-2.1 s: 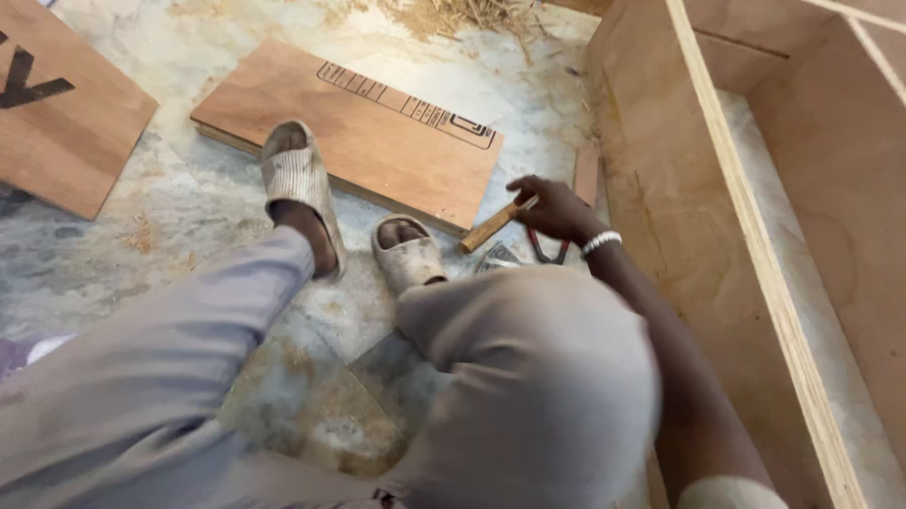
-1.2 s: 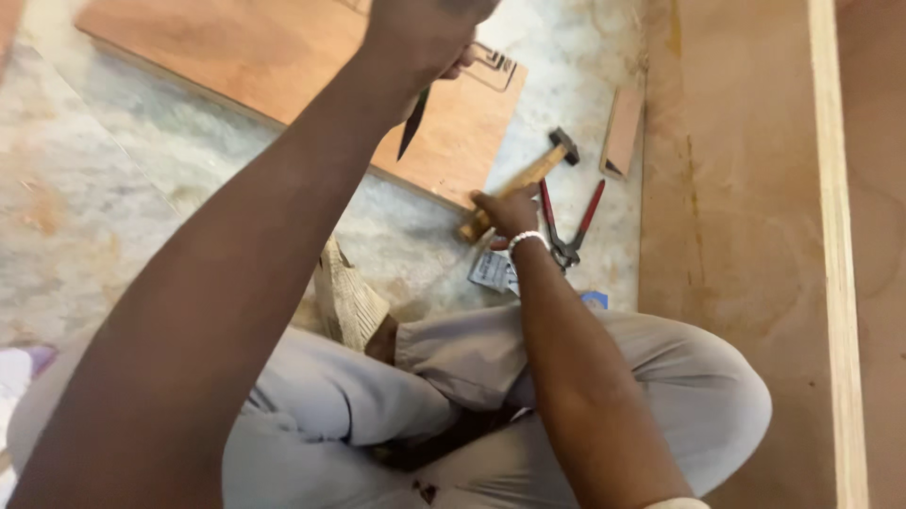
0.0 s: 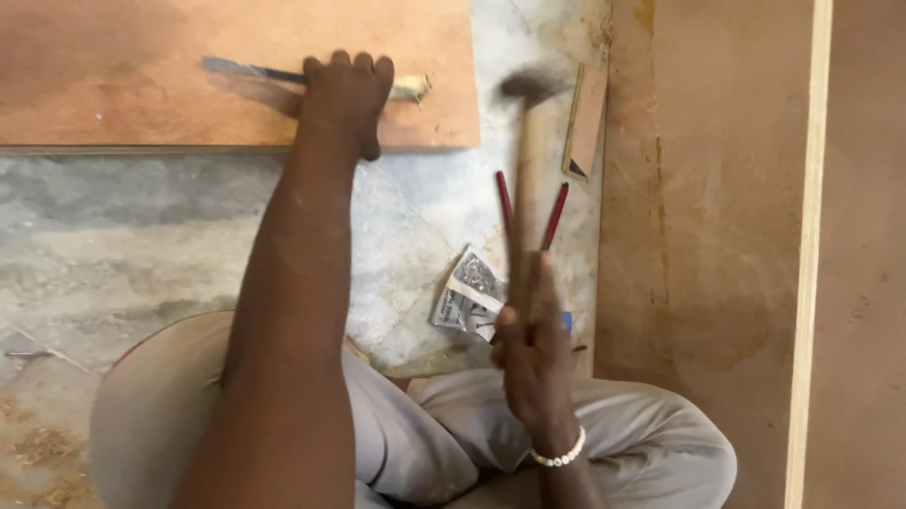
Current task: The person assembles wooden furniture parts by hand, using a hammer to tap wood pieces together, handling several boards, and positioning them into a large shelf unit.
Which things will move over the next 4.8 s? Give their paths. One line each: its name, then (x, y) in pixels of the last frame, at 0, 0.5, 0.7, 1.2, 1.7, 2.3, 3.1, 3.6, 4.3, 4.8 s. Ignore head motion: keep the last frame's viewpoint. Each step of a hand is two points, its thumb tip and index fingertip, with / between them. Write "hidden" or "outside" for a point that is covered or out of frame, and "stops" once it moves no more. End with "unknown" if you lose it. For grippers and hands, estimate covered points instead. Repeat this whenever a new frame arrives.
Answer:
wooden-handled hammer: (528, 198) (569, 179) (496, 201) (525, 135) (488, 154) (559, 255) (660, 331) (655, 345) (676, 408) (649, 395)
chisel with frayed pale handle: (319, 79) (309, 75) (317, 86) (297, 115) (446, 122) (496, 195) (501, 219) (501, 225) (491, 248) (432, 122)
stacked plywood boards with printed stamp: (241, 68) (248, 56) (239, 65) (219, 50) (230, 176) stops
left hand: (364, 150)/(378, 76) (362, 144)/(369, 70) (364, 158)/(372, 82) (349, 176)/(356, 106) (500, 92)/(484, 104) (548, 221)/(530, 198) (562, 249)/(531, 230) (554, 255)/(533, 234) (531, 283)/(520, 264) (479, 105)/(456, 105)
right hand: (505, 313)/(544, 261) (515, 280)/(567, 232) (492, 276)/(535, 226) (470, 186)/(493, 180) (445, 198)/(471, 201) (519, 285)/(520, 278) (627, 401)/(611, 366) (611, 420)/(605, 420) (616, 469)/(614, 431) (609, 448)/(592, 412)

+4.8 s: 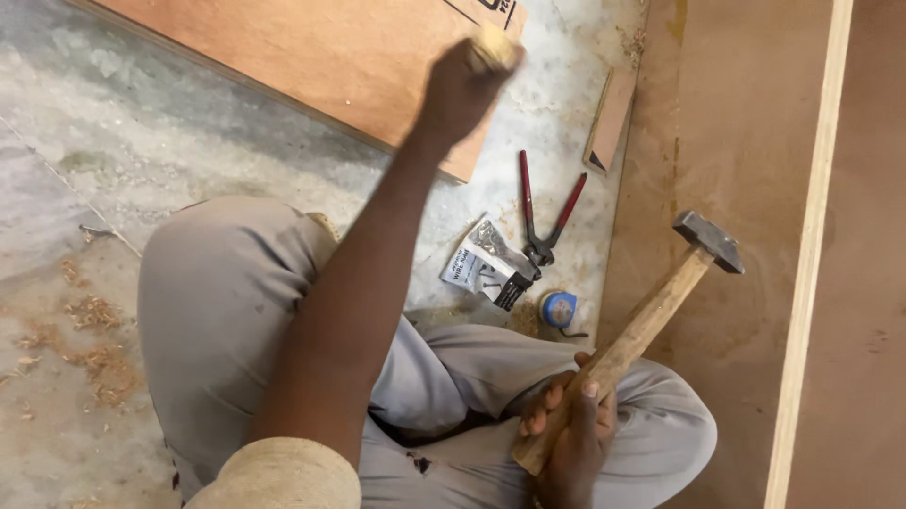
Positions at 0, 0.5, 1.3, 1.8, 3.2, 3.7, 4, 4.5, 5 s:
wooden-handled hammer: (637, 336) (517, 156) (570, 153) (569, 180) (637, 181) (592, 193) (609, 206) (605, 216) (583, 223)
chisel with frayed pale handle: (478, 71) (416, 14) (431, 49) (456, 42) (463, 45) (436, 92) (418, 66) (449, 66) (465, 66)
left hand: (524, 60)/(502, 61) outside/(419, 15) outside/(464, 21) (508, 22)/(493, 17) (499, 50)/(489, 41) (495, 11)/(473, 39) (472, 22)/(451, 50) (503, 56)/(481, 67) (518, 59)/(501, 76)
right hand: (594, 382)/(581, 354) (485, 176)/(486, 183) (562, 211)/(534, 192) (557, 251)/(537, 245) (588, 252)/(619, 222) (572, 227)/(559, 230) (590, 240)/(574, 236) (587, 258)/(573, 230) (563, 270)/(551, 259)

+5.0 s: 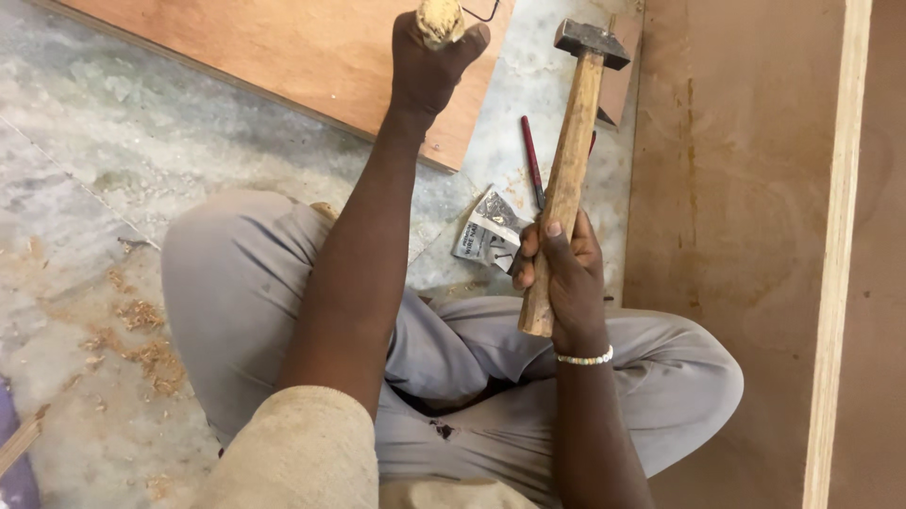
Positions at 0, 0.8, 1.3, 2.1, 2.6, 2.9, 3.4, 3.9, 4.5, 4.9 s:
wooden-handled hammer: (568, 173) (742, 146) (613, 166) (507, 161) (511, 146) (516, 137) (437, 117) (458, 117) (500, 88) (490, 75)
chisel with frayed pale handle: (436, 45) (451, 70) (363, 36) (387, 37) (390, 28) (375, 37) (373, 75) (385, 79) (375, 79) (349, 85)
left hand: (485, 28)/(472, 48) (482, 77)/(478, 81) (393, 1)/(391, 21) outside/(407, 12) outside/(413, 13) (409, 2)/(401, 20) (405, 61)/(398, 79) (416, 66)/(408, 74) (411, 59)/(397, 71) (367, 43)/(366, 54)
right hand: (554, 221)/(544, 214) (582, 276)/(652, 212) (559, 237)/(589, 200) (486, 176)/(488, 173) (491, 169)/(492, 164) (502, 160)/(504, 145) (518, 243)/(534, 144) (516, 220)/(530, 121) (533, 244)/(563, 148) (518, 226)/(549, 133)

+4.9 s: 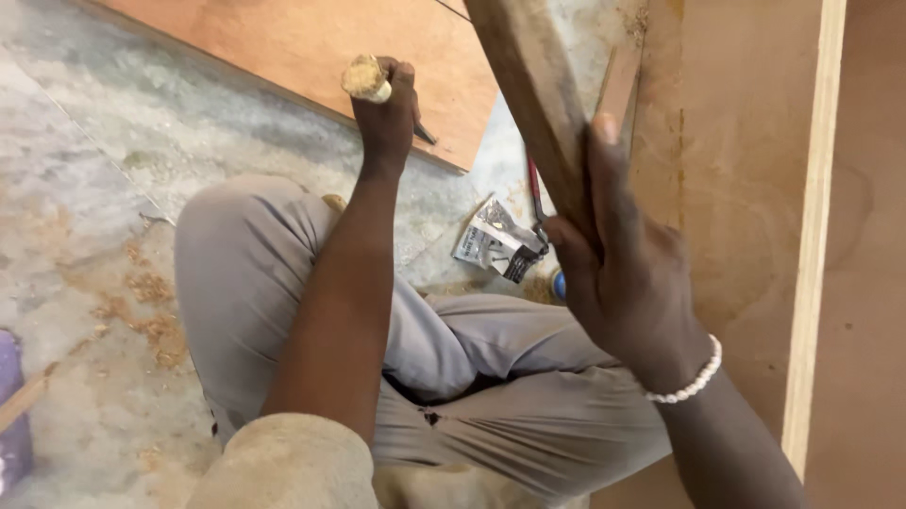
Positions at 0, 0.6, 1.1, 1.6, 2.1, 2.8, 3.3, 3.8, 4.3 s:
wooden-handled hammer: (535, 92) (550, 65) (483, 174) (479, 115) outside (473, 107) (472, 118) (459, 121) (456, 119)
chisel with frayed pale handle: (385, 99) (385, 95) (369, 99) (337, 111) (347, 109) (315, 115) (449, 79) (371, 51) (413, 60)
stacked plywood boards with printed stamp: (304, 49) (304, 49) (395, 82) (351, 72) stops
left hand: (406, 63)/(403, 73) (405, 78)/(397, 64) (386, 77)/(384, 76) (348, 84)/(348, 93) (358, 93)/(354, 94) (316, 90)/(283, 87) (452, 29)/(452, 20) (399, 23)/(397, 43) (437, 53)/(435, 63)
right hand: (546, 228)/(586, 142) (508, 141)/(532, 135) (441, 201)/(459, 201) (460, 144)/(466, 154) (460, 101)/(468, 85) (460, 147)/(468, 149) (456, 150)/(460, 154) (451, 153)/(457, 154) (449, 150)/(453, 148)

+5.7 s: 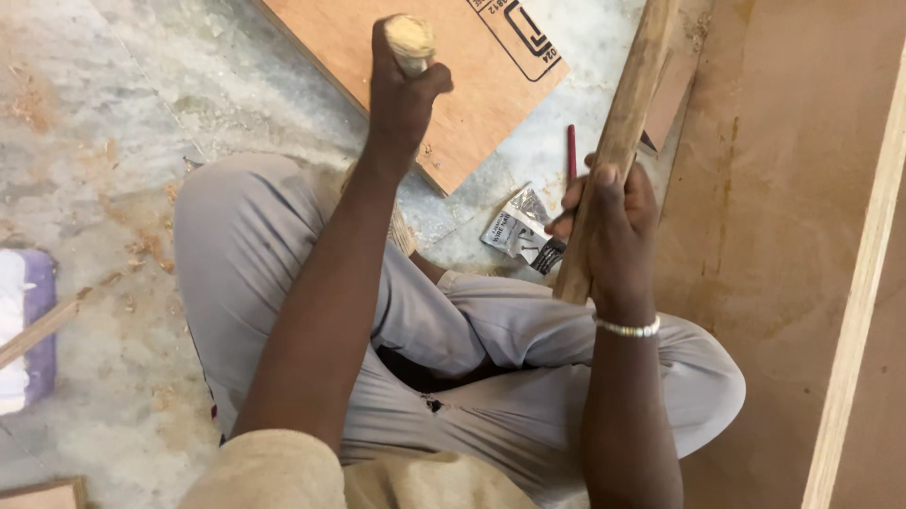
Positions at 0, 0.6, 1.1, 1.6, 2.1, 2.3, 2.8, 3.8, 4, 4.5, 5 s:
wooden-handled hammer: (619, 141) (604, 163) (583, 177) (532, 213) (561, 220) outside (847, 313) (538, 226) (529, 256) (540, 263) (637, 201)
chisel with frayed pale handle: (412, 64) (434, 100) (455, 116) (452, 122) (458, 136) (457, 120) (457, 130) (456, 202) (467, 207) (474, 208) (494, 189)
left hand: (451, 70)/(433, 40) (470, 94)/(461, 92) (486, 118)/(468, 114) (485, 119)/(466, 115) (487, 109)/(470, 108) (485, 108)/(465, 116) (485, 120)/(461, 132) (464, 231)/(471, 203) (477, 221)/(483, 210) (482, 241)/(496, 226) (526, 209)/(537, 199)
right hand: (609, 168)/(587, 164) (591, 204)/(569, 197) (550, 267)/(558, 258) (570, 291)/(581, 276) (584, 306)/(580, 284) (666, 304)/(665, 276) (596, 327)/(595, 316) (482, 242)/(496, 231) (509, 237)/(499, 230) (523, 239)/(511, 232) (554, 214)/(575, 219)

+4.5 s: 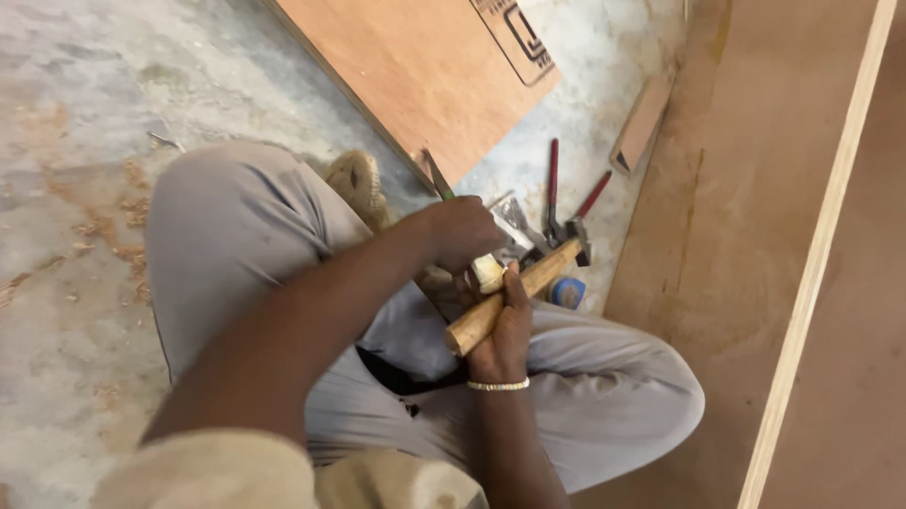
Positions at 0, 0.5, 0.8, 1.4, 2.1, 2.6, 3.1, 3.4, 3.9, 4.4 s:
wooden-handled hammer: (527, 290) (634, 244) (641, 134) (630, 119) (625, 114) (746, 310) (717, 330) (613, 288) (607, 278) (589, 256)
chisel with frayed pale handle: (462, 223) (488, 210) (493, 196) (488, 194) (485, 190) (492, 182) (493, 179) (493, 185) (495, 50) (484, 51)
left hand: (467, 259)/(482, 244) (519, 235)/(532, 225) (532, 217)/(532, 202) (535, 225)/(529, 207) (533, 224)/(532, 207) (538, 207)/(535, 185) (532, 198)/(530, 178) (529, 209)/(530, 192) (523, 52)/(513, 42) unknown
right hand: (513, 264)/(499, 254) (551, 247)/(570, 252) (542, 207)/(580, 197) (537, 205)/(575, 183) (536, 201)/(572, 181) (637, 321)/(662, 296) (580, 344)/(580, 348) (544, 332)/(553, 322) (545, 320)/(552, 309) (530, 307)/(538, 295)

